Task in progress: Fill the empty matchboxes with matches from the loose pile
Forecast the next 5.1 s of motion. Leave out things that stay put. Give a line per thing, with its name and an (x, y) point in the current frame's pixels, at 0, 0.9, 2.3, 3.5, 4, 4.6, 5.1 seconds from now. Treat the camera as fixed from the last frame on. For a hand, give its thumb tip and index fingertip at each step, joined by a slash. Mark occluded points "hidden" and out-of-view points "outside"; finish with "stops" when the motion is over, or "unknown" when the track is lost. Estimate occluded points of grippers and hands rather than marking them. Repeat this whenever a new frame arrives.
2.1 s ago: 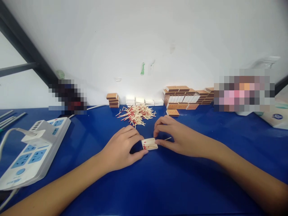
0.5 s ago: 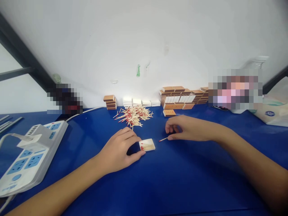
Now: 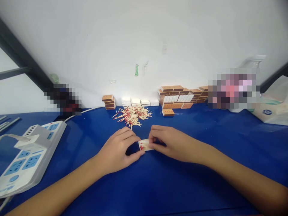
right hand: (151, 143)/(153, 145) (148, 137)/(151, 140) (150, 140)/(152, 142) (154, 116)/(154, 117) (148, 119)/(149, 118) (152, 119)/(152, 121) (156, 122)/(157, 125)

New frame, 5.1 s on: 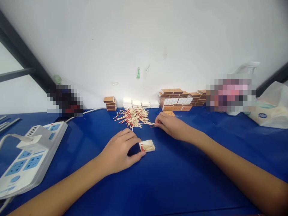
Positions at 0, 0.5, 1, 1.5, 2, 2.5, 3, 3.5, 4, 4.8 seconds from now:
right hand: (156, 123)/(158, 126) (151, 138)/(151, 140) (155, 132)/(157, 135) (158, 132)/(162, 135) (153, 134)/(156, 137) (152, 142)/(154, 145) (154, 134)/(156, 136) (158, 129)/(160, 130) (151, 137)/(154, 140) (153, 129)/(155, 133)

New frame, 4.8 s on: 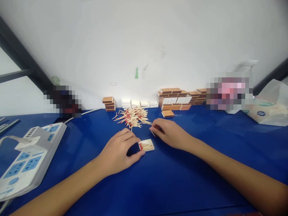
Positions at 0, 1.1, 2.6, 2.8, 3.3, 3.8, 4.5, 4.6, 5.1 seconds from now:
small bunch of matches: hidden hidden (152, 125) (152, 129) (149, 135) (146, 141) hidden hidden hidden
right hand: (152, 130)/(154, 133) (151, 124)/(151, 123) (157, 124)/(159, 127) (158, 126)/(160, 129) (152, 134)/(156, 137) (150, 138)/(151, 140) (148, 141)/(148, 143) (149, 141)/(149, 143) (149, 128)/(148, 127)

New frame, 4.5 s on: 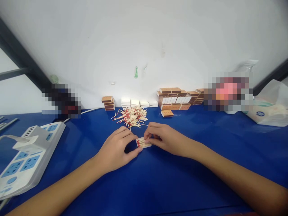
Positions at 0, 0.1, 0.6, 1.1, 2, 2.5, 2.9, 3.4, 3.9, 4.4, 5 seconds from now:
small bunch of matches: hidden hidden hidden (142, 124) (148, 125) (143, 141) (142, 141) (141, 140) hidden hidden hidden
left hand: (142, 147)/(140, 140) (142, 147)/(140, 140) (142, 147)/(140, 141) (142, 148)/(140, 141) (141, 147)/(139, 141) (141, 147)/(138, 141) (141, 147)/(138, 141) (140, 147)/(139, 140) (140, 145)/(142, 141) (139, 142)/(140, 141) (138, 141)/(138, 142)
right hand: (147, 140)/(146, 142) (148, 140)/(148, 142) (148, 127)/(147, 126) (144, 124)/(145, 124) (152, 125)/(154, 126) (147, 138)/(146, 138) (149, 139)/(151, 140) (147, 138)/(146, 141) (146, 140)/(148, 142) (144, 140)/(147, 143) (146, 137)/(147, 140)

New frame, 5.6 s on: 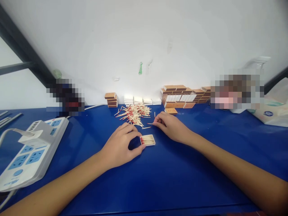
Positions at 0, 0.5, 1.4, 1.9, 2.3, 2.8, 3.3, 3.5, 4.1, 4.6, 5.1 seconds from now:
white matchbox tray: (148, 140) (147, 140) (151, 144) (150, 143) (149, 142) (150, 144) (151, 144) (151, 144) (149, 140) (147, 139) (143, 134)
left hand: (145, 144)/(144, 137) (145, 143)/(144, 137) (148, 150)/(147, 142) (147, 149)/(146, 141) (146, 147)/(144, 140) (148, 150)/(146, 143) (148, 150)/(147, 142) (148, 150)/(146, 142) (146, 146)/(144, 138) (145, 145)/(142, 139) (140, 139)/(137, 134)
right hand: (154, 123)/(156, 125) (151, 132)/(153, 135) (160, 114)/(154, 113) (152, 123)/(153, 126) (148, 128)/(150, 129) (151, 120)/(155, 123) (151, 122)/(152, 122) (150, 118)/(152, 119) (153, 118)/(154, 120) (145, 127)/(147, 127) (152, 122)/(154, 125)

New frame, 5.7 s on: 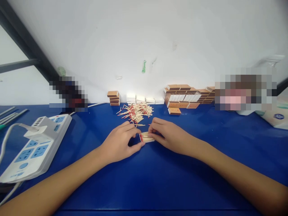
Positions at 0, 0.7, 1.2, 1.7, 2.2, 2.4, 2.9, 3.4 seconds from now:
right hand: (149, 134)/(151, 136) (149, 137)/(152, 139) (150, 129)/(151, 131) (153, 124)/(156, 127) (148, 134)/(148, 136) (149, 135)/(149, 138) (149, 135)/(150, 139) (167, 113)/(168, 116)

